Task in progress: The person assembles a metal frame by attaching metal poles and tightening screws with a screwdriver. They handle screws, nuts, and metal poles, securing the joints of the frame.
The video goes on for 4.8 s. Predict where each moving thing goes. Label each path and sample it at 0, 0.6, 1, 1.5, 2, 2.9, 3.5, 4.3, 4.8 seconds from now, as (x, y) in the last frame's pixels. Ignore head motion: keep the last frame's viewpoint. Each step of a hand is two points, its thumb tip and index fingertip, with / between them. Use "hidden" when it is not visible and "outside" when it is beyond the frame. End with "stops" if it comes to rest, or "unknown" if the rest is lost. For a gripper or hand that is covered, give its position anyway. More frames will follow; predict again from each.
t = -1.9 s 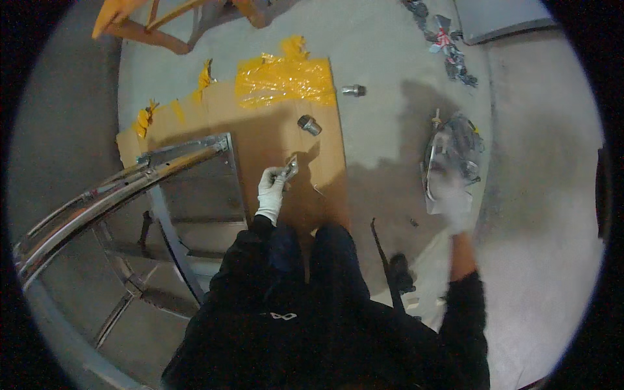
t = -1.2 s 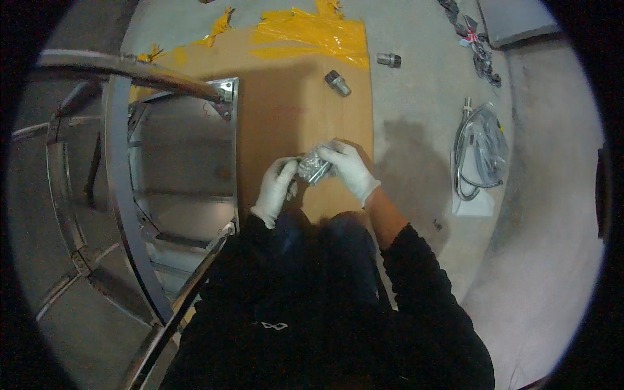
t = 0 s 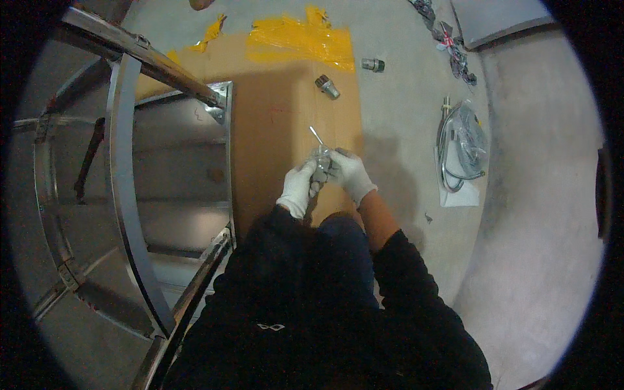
small clear plastic hardware bag: (321, 163) (313, 155) (316, 113) (309, 120) stops
long silver bolt: hidden hidden (267, 201) (261, 230) (261, 224) (282, 211) (261, 238) (230, 302) (207, 367)
short cylindrical metal connector: hidden hidden hidden hidden hidden (290, 202) (266, 236) (231, 296) (212, 368)
silver hex key: hidden hidden (332, 170) (332, 170) (332, 170) (332, 170) (327, 160) (275, 250) hidden
left hand: (314, 157)/(319, 167) (291, 148)/(301, 155) (263, 197)/(266, 184) (247, 222)/(258, 213) (252, 227)/(262, 207) (269, 206)/(285, 196) (252, 237)/(264, 215) (213, 307)/(223, 284) (178, 373)/(209, 352)
right hand: (332, 152)/(327, 151) (316, 148)/(319, 145) (324, 113)/(330, 105) (311, 154)/(313, 151) (301, 147)/(301, 147) (316, 209)/(316, 198) (328, 167)/(334, 162) (285, 270)/(265, 254) (232, 375)/(218, 350)

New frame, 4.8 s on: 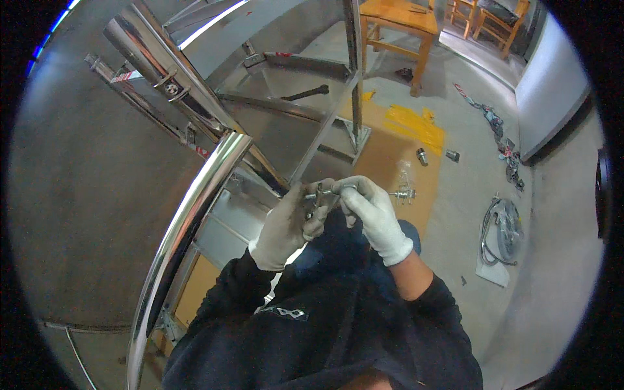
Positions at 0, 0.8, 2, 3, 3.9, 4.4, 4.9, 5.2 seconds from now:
long silver bolt: (318, 195) hidden hidden hidden hidden (298, 126) (239, 123) (232, 125)
short cylindrical metal connector: (319, 199) (339, 211) (343, 185) hidden hidden hidden hidden hidden
silver hex key: hidden hidden hidden hidden hidden hidden (267, 120) (254, 133)
polished steel crossbar tube: (178, 239) (178, 239) (178, 239) (165, 251) (159, 240) (160, 224) (147, 266) (137, 277)
left hand: (295, 183)/(330, 186) (325, 207)/(342, 198) (322, 189)/(334, 183) (256, 166)/(215, 134) (215, 176)/(195, 150) (194, 182)/(185, 151) (165, 232)/(164, 176) (170, 223)/(165, 174)
right hand: (344, 192)/(335, 190) (355, 191)/(344, 194) (337, 194)/(337, 169) (270, 200)/(269, 191) (256, 193)/(243, 174) (310, 110)/(301, 107) (261, 109)/(245, 98) (247, 119)/(229, 105)

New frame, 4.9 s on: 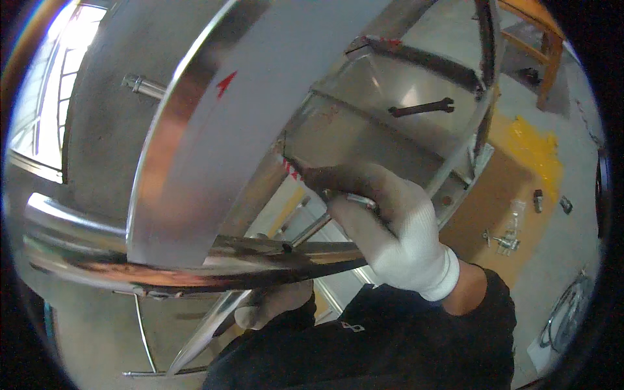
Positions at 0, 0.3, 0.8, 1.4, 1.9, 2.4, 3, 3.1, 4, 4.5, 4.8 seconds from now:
long silver bolt: (309, 232) (295, 243) (297, 258) (306, 240) (312, 226) (315, 223) (310, 227) (311, 227) (308, 229) (306, 232) (312, 233)
silver hex key: (360, 200) (337, 222) (325, 288) (360, 243) (362, 241) (365, 238) (359, 229) (360, 231) (355, 249) (374, 242) (367, 221)
polished steel crossbar tube: (210, 327) (198, 342) (214, 327) (227, 312) (223, 313) (220, 316) (224, 316) (224, 316) (228, 320) (227, 323) (223, 327)
left hand: (227, 309)/(220, 262) (230, 307)/(223, 255) (250, 313)/(237, 264) (270, 307)/(248, 247) (280, 290)/(255, 235) (278, 288)/(258, 231) (294, 280)/(267, 233) (294, 280)/(267, 233) (294, 281)/(268, 231) (296, 289)/(270, 235) (296, 302)/(268, 244)
right hand: (346, 205)/(322, 178) (322, 224)/(295, 197) (296, 281)/(270, 217) (321, 244)/(299, 209) (322, 235)/(302, 208) (325, 231)/(312, 202) (321, 233)/(306, 199) (320, 234)/(304, 202) (317, 241)/(300, 207) (321, 238)/(305, 205) (319, 227)/(306, 211)

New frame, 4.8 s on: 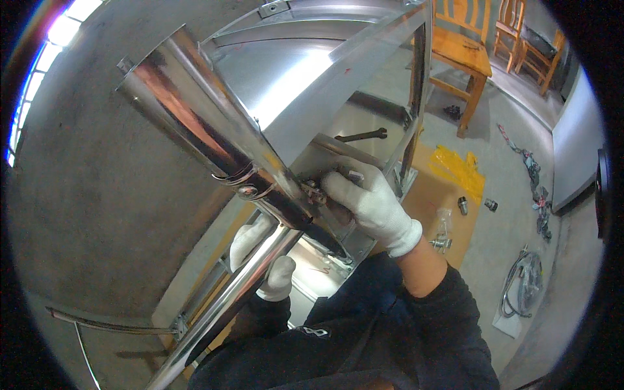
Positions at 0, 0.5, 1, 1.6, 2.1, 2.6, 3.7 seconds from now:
long silver bolt: (313, 192) (301, 196) (289, 201) hidden hidden hidden hidden
silver hex key: (355, 175) (357, 178) (338, 198) hidden hidden hidden hidden
polished steel crossbar tube: (226, 301) (230, 295) (226, 296) (232, 271) stops
left hand: (293, 270)/(260, 221) (287, 272)/(254, 224) (274, 270)/(236, 229) (318, 280)/(321, 278) (399, 237)/(402, 241) (397, 237)/(397, 239) (396, 266)/(396, 262)
right hand: (324, 181)/(306, 179) (325, 199)/(300, 173) (316, 214)/(291, 184) (456, 197)/(447, 190) (468, 270)/(460, 268) (464, 262)/(458, 260) (429, 254)/(432, 254)

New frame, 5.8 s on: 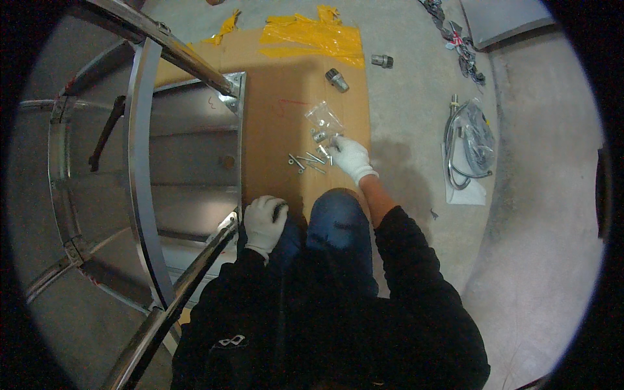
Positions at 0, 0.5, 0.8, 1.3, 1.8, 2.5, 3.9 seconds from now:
right hand: (331, 149)/(334, 147) (328, 157)/(337, 154) (360, 141)/(355, 144) (370, 142)/(341, 143) (179, 233)/(178, 221) outside/(84, 375) (96, 379)/(79, 359)

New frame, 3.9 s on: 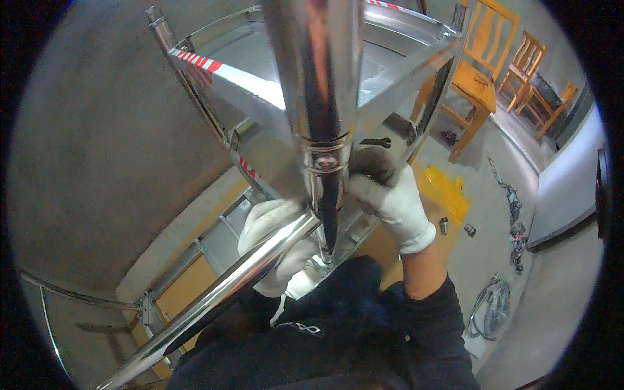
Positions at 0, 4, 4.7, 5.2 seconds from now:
polished steel crossbar tube: (215, 297) (201, 291) (206, 295) (242, 270)
left hand: (331, 252)/(319, 211) (350, 253)/(323, 215) (334, 267)/(314, 224) (337, 262)/(322, 216)
right hand: (348, 183)/(338, 166) (348, 176)/(354, 174) (350, 184)/(335, 160) (349, 186)/(337, 168)

